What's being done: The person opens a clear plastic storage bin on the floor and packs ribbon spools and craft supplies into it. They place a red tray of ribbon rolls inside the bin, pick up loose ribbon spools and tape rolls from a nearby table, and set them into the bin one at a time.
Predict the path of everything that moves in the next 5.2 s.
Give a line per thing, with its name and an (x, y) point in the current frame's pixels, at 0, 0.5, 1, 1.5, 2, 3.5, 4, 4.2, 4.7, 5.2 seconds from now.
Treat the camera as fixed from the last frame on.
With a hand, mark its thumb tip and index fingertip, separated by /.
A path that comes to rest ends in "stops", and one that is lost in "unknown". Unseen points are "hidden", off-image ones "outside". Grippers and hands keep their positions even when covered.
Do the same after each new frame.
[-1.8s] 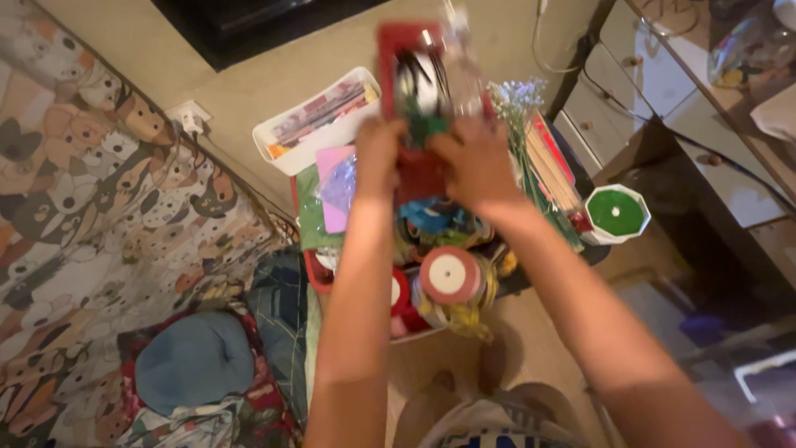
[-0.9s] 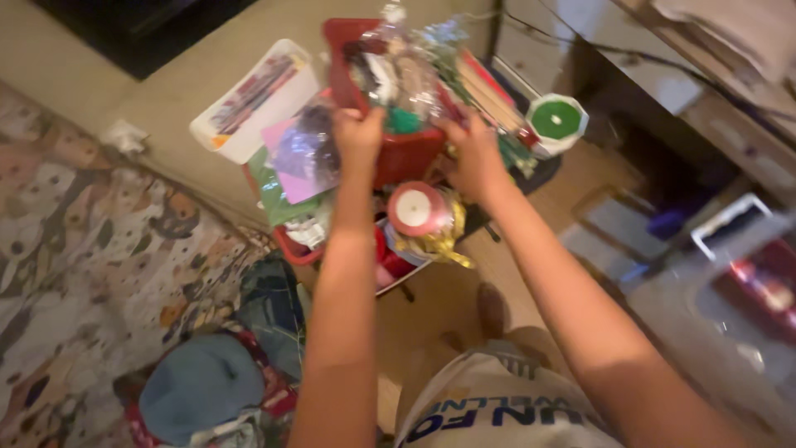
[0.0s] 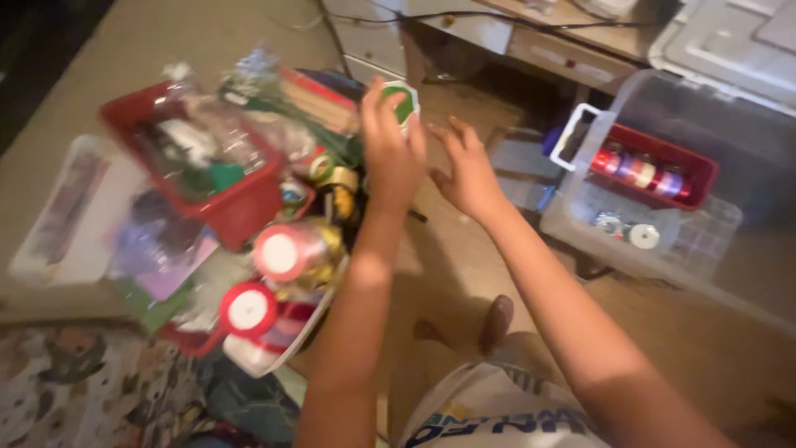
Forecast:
clear zip bag: hidden (451, 29) (451, 29) (451, 29) (451, 29) (496, 88) (476, 1) (461, 34) (495, 167) (319, 279)
left hand: (411, 119)/(399, 95) (471, 110)/(468, 95) (446, 94)/(446, 91) (446, 99)/(441, 96) (443, 107)/(435, 90) (474, 117)/(467, 101) (417, 32)/(406, 16) (394, 69)/(378, 51) (439, 147)/(437, 132) (246, 300)/(243, 304)
right hand: (432, 175)/(435, 127) (483, 118)/(491, 87) (480, 99)/(481, 78) (466, 94)/(470, 76) (464, 129)/(469, 114) (478, 147)/(489, 125) (514, 103)/(502, 107) (524, 85)/(522, 77) (504, 121)/(497, 109) (339, 233)/(333, 228)

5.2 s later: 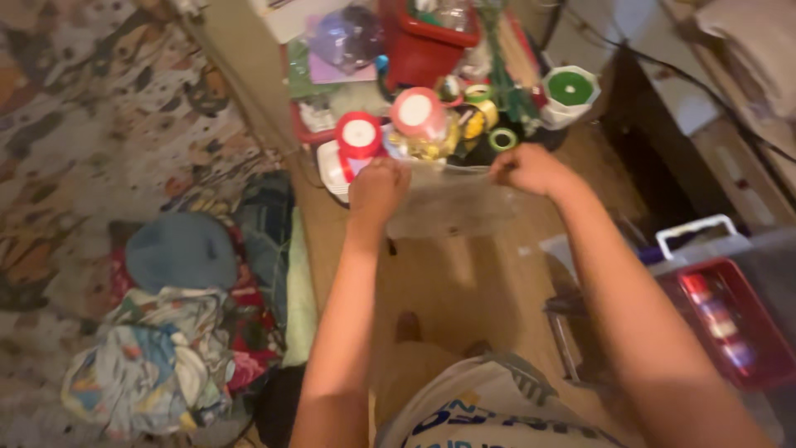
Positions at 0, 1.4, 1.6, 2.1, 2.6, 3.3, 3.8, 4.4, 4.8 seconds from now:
clear zip bag: (450, 202) (476, 202) (506, 199) (502, 196) (395, 213) (342, 220) (382, 202) (775, 363) outside
pink ribbon spool: (417, 112) (496, 194) (524, 219) (501, 212) (412, 230) (368, 222) (507, 277) (759, 378) outside
red ribbon spool: (358, 133) (358, 133) (358, 133) (358, 133) (358, 133) (386, 135) (450, 163) outside outside
gold ribbon: (432, 139) (432, 139) (432, 139) (432, 139) (432, 139) (432, 139) (453, 116) outside outside
left hand: (407, 172)/(398, 173) (468, 182)/(465, 152) (491, 178)/(503, 141) (486, 184)/(496, 151) (376, 193)/(383, 171) (357, 208)/(362, 181) (418, 201)/(427, 190) (785, 342)/outside outside
right hand: (496, 181)/(492, 176) (502, 188)/(515, 162) (525, 230)/(521, 224) (497, 217)/(506, 201) (432, 185)/(432, 186) (366, 157)/(354, 145) (454, 164)/(459, 130) outside outside

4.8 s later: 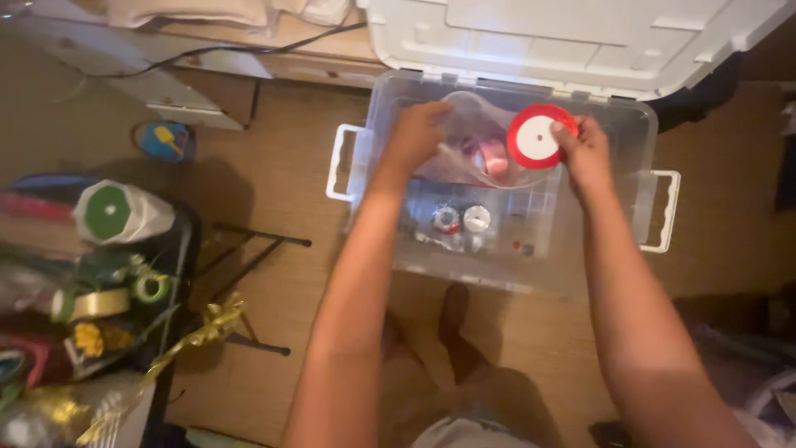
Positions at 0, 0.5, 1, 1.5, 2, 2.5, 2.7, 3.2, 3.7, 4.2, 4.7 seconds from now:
clear zip bag: (479, 143) (465, 153) (483, 158) (480, 162) (479, 150) (490, 162) (472, 175) (473, 149) (465, 130) stops
pink ribbon spool: (493, 157) (472, 142) (459, 136) (446, 130) (487, 129) (505, 145) (498, 143) (473, 165) (437, 195) hidden hidden
red ribbon spool: (541, 137) (507, 124) (465, 153) (474, 152) (469, 139) (470, 155) (471, 161) (475, 150) (429, 171) stops
silver ribbon spool: outside outside outside outside outside outside outside outside outside outside (60, 389)
gold ribbon: (199, 333) (199, 333) (199, 333) (199, 333) (199, 333) (199, 333) (199, 333) (199, 333) (199, 333) (137, 349) (148, 326)
left hand: (435, 128)/(452, 98) (424, 140)/(423, 103) (437, 139)/(451, 109) (436, 133)/(441, 107) (437, 116)/(436, 110) (497, 127)/(499, 116) (455, 128)/(460, 117) (457, 128)/(452, 130) (271, 257)/(266, 252) outside/(18, 447) (102, 373)/(49, 384)
right hand: (556, 124)/(561, 122) (503, 130)/(519, 114) (473, 160)/(469, 147) (475, 161)/(480, 155) (505, 152)/(519, 107) (476, 166)/(472, 163) (478, 176)/(473, 176) (498, 149)/(481, 134) (329, 229)/(323, 224) (162, 359)/(154, 357) (139, 343)/(122, 330)

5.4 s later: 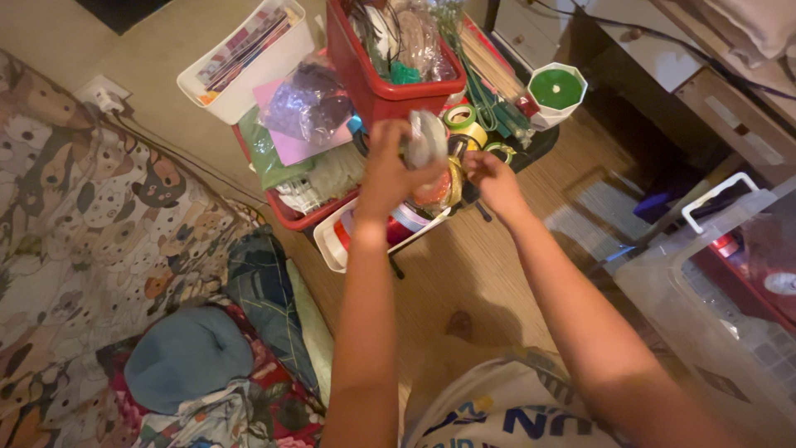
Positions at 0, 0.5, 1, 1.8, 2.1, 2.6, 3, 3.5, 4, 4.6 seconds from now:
silver ribbon spool: (425, 141) (475, 115) (481, 108) outside outside outside outside outside outside outside
left hand: (440, 165)/(410, 137) (483, 144)/(463, 106) (467, 121)/(466, 88) (771, 188)/(768, 171) outside outside outside outside outside outside
right hand: (471, 176)/(468, 157) (465, 147)/(464, 137) (554, 135)/(551, 129) outside outside outside outside outside outside outside

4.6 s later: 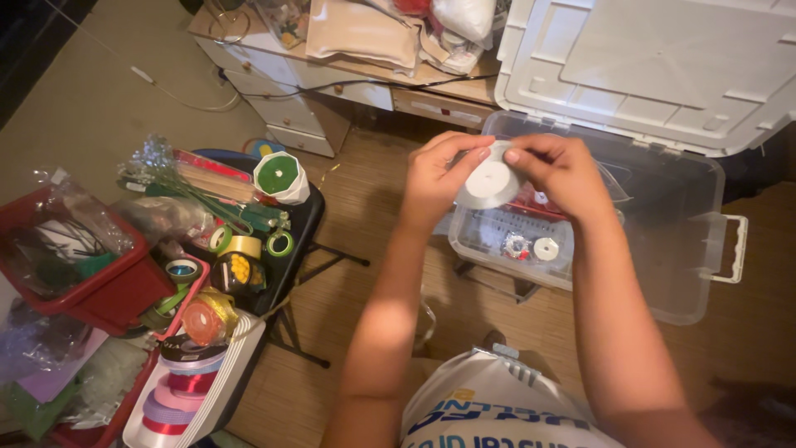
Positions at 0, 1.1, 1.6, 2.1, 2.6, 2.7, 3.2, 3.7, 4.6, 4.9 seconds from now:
silver ribbon spool: (489, 177) (486, 172) (496, 158) (494, 176) (494, 178) (502, 172) (496, 179) (493, 179) (500, 163) (495, 177)
left hand: (483, 153)/(486, 140) (469, 158)/(470, 144) (468, 172)/(485, 155) (475, 174)/(479, 160) (500, 176)/(485, 164) (497, 178)/(487, 167) (496, 177)/(487, 167) (491, 173)/(481, 162) (490, 173)/(478, 170) (491, 177)/(480, 175)
right hand: (511, 156)/(505, 149) (508, 159)/(503, 149) (517, 149)/(509, 132) (524, 136)/(525, 129) (506, 125)/(512, 127) (522, 116)/(529, 120) (510, 119)/(515, 120) (506, 120)/(511, 121) (526, 114)/(531, 117) (516, 118)/(521, 119)

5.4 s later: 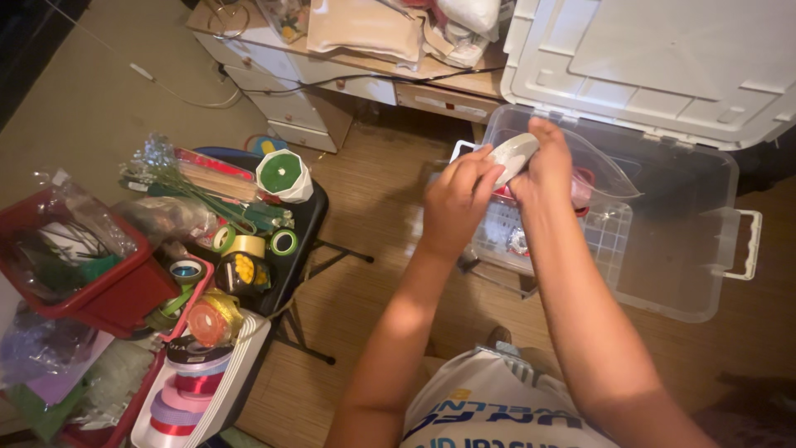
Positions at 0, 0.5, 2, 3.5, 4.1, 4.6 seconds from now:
silver ribbon spool: (511, 158) (515, 164) (524, 149) (518, 156) (520, 162) (533, 153)
left hand: (498, 168)/(488, 167) (505, 173)/(493, 173) (509, 181)/(497, 168) (515, 171)/(508, 165) (506, 170)/(508, 155) (520, 172)/(512, 165)
right hand: (535, 119)/(537, 117) (541, 112)/(545, 114) (547, 121)/(540, 123) (533, 109)/(539, 109) (553, 107)/(559, 108) (559, 123)/(554, 121)

